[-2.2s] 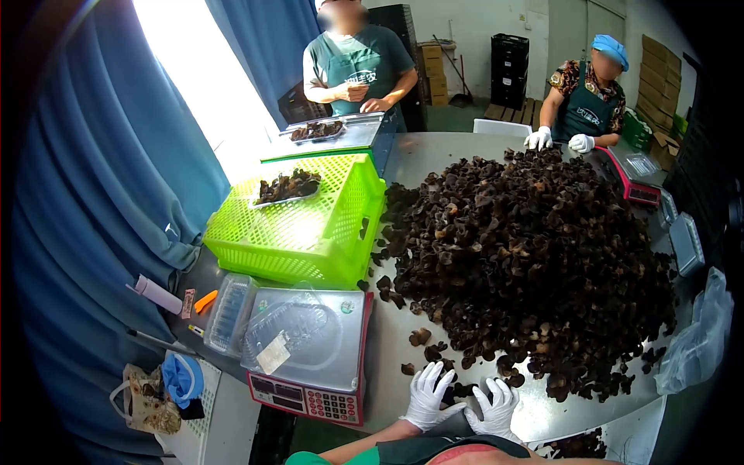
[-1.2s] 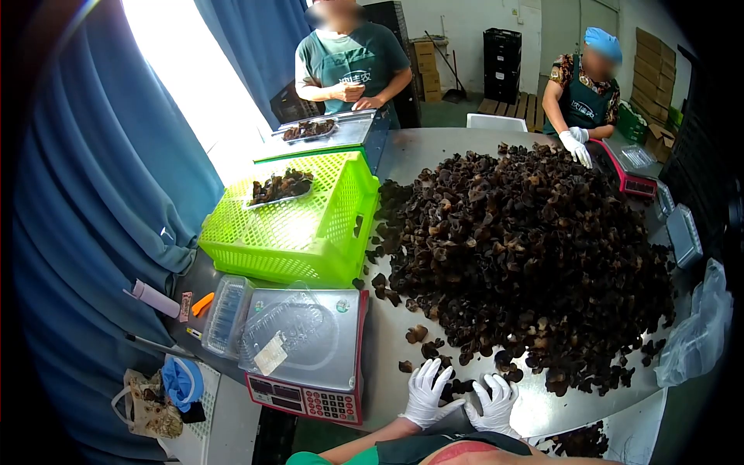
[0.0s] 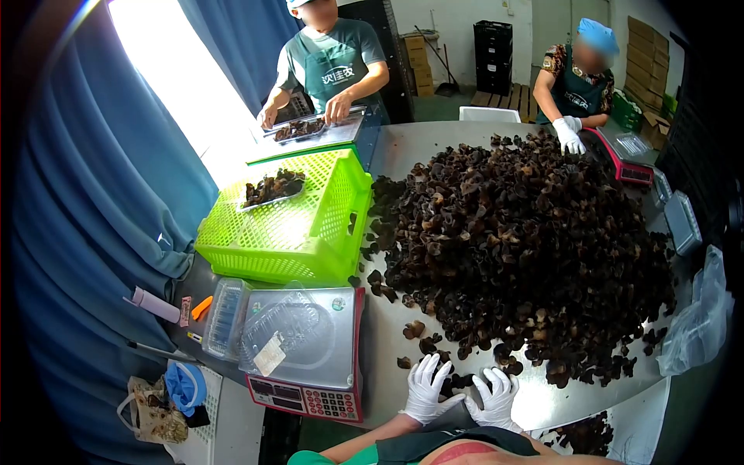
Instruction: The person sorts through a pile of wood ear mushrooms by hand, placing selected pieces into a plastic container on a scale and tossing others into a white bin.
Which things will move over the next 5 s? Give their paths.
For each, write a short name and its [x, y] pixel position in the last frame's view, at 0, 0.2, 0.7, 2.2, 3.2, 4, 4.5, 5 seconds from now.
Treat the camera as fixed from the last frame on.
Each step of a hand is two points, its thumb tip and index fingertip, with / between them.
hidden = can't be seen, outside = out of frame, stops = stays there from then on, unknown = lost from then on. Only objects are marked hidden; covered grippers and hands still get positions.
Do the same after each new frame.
left hand: [463, 394]/[449, 362] [463, 394]/[449, 362] [461, 396]/[452, 365] [466, 388]/[465, 353] [448, 403]/[458, 385] [443, 370]/[450, 359] [449, 351]/[449, 346] [540, 394]/[549, 382]
right hand: [464, 398]/[476, 379] [464, 399]/[475, 379] [470, 396]/[480, 377] [480, 379]/[488, 360] [454, 403]/[464, 383] [492, 369]/[493, 361] [500, 368]/[501, 366] [592, 401]/[598, 393]

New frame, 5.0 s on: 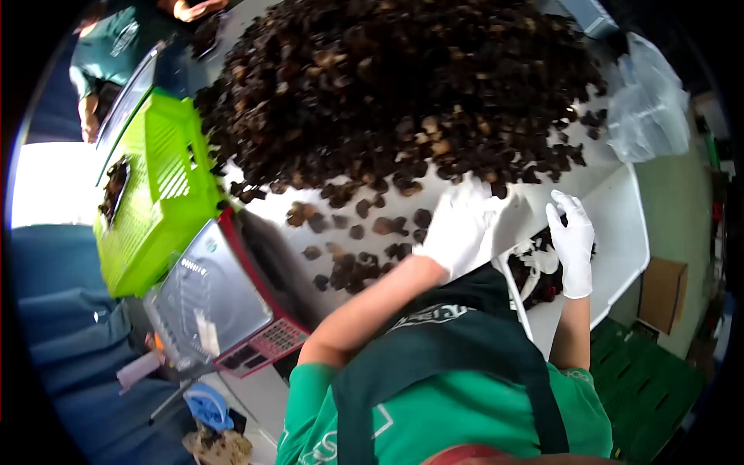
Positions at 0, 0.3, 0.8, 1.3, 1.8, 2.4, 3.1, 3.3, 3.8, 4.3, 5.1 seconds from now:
small dark wood ear piece: hidden hidden hidden hidden hidden [353, 165] [526, 256] hidden hidden hidden hidden
left hand: [479, 218]/[481, 200] [349, 201]/[350, 185] [370, 235]/[363, 212] [354, 205]/[343, 180] [359, 196]/[350, 177] [355, 183]/[353, 174] [504, 249]/[516, 234] [483, 171]/[489, 142] [388, 203]/[386, 175] [361, 236]/[371, 226] [406, 206]/[407, 186]
right hand: [551, 207]/[554, 195] [463, 184]/[460, 169] [389, 233]/[385, 212] [384, 193]/[378, 164] [386, 193]/[380, 184] [384, 202]/[379, 195] [516, 258]/[515, 252] [545, 280]/[546, 279] [492, 218]/[494, 197] [391, 250]/[381, 229] [451, 184]/[449, 171]

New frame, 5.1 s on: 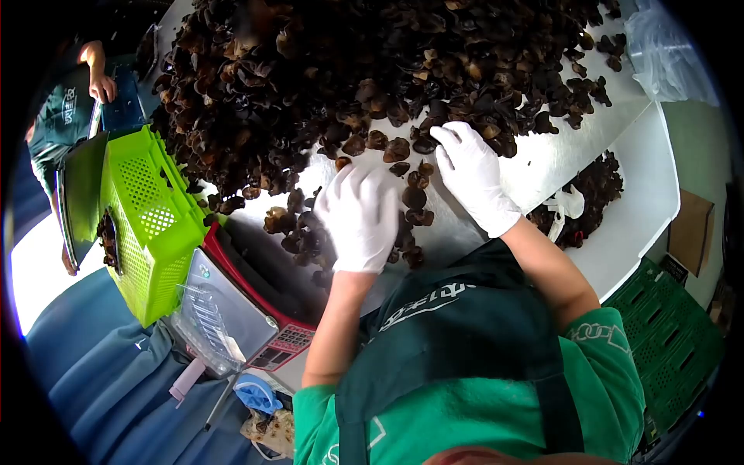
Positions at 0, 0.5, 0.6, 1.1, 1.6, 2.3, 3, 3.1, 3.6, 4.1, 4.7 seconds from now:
handful of dark wood ear mushrooms: [349, 230] [349, 230] [349, 230] [349, 230] [349, 230] [349, 230] [349, 230] [349, 230] [349, 230] [331, 251] [336, 264]
left hand: [386, 192]/[381, 170] [393, 223]/[399, 214] [391, 228]/[396, 220] [394, 204]/[391, 185] [406, 190]/[403, 171] [427, 181]/[416, 164] [381, 209]/[374, 189] [359, 223]/[354, 206] [360, 284]/[304, 281] [378, 259]/[307, 230] [380, 267]/[325, 242]
right hand: [441, 149]/[436, 134] [426, 150]/[422, 127] [419, 150]/[413, 122] [412, 176]/[404, 163] [404, 187]/[404, 184] [418, 184]/[417, 183] [424, 185]/[423, 181] [415, 184]/[405, 173] [550, 220]/[561, 186] [361, 256]/[335, 211] [369, 279]/[353, 234]

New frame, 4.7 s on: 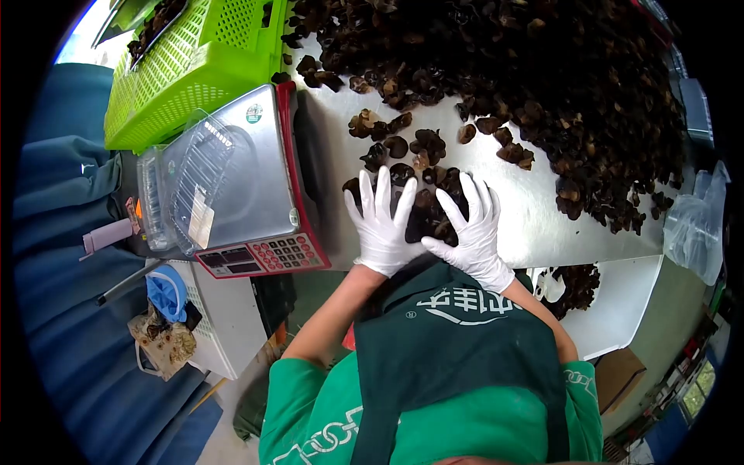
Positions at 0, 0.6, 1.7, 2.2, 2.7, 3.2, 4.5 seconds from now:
handful of dark wood ear mushrooms: [423, 203] [441, 209] [426, 206] stops
light brown wood ear piece: [363, 122] [363, 122] [364, 159] [378, 171] [378, 169] [398, 166] [591, 289]
left hand: [431, 236]/[413, 179] [446, 245]/[418, 189] [360, 170]/[356, 157] [371, 182]/[367, 173] [366, 181]/[363, 170] [384, 179]/[385, 164] [366, 168]/[345, 140]
right hand: [423, 240]/[440, 190] [400, 120]/[399, 115] [466, 193]/[462, 179] [417, 163]/[414, 160] [415, 166]/[411, 164] [402, 169]/[391, 138] [585, 291]/[604, 273]

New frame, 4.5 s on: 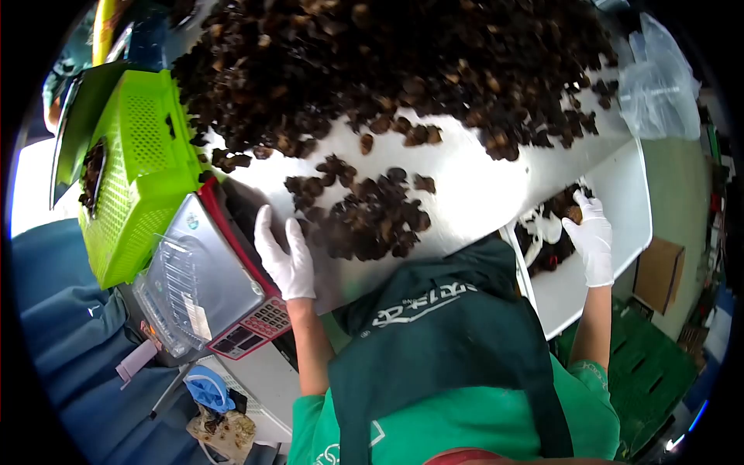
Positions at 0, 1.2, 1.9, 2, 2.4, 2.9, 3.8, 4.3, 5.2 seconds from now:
handful of dark wood ear mushrooms: [370, 216] [378, 196] [366, 190] [366, 194] [368, 206] [387, 217] [153, 303] [181, 275] [173, 276]
clear plastic tray: [180, 285] [180, 285] [180, 285] [180, 285] [180, 285] [180, 285] [180, 286] [180, 287] [175, 265]
left hand: [292, 221]/[266, 207] [396, 216]/[359, 169] [388, 214]/[337, 169] [388, 214]/[347, 168] [383, 212]/[355, 167] [391, 218]/[373, 186] [171, 287]/[134, 287] [209, 270]/[168, 252] [226, 291]/[200, 281]
right hand: [567, 219]/[579, 192] [374, 225]/[369, 164] [357, 214]/[353, 156] [358, 211]/[356, 163] [362, 205]/[362, 170] [379, 213]/[373, 185] [141, 303]/[143, 290] [182, 262]/[167, 240] [377, 221]/[361, 210]

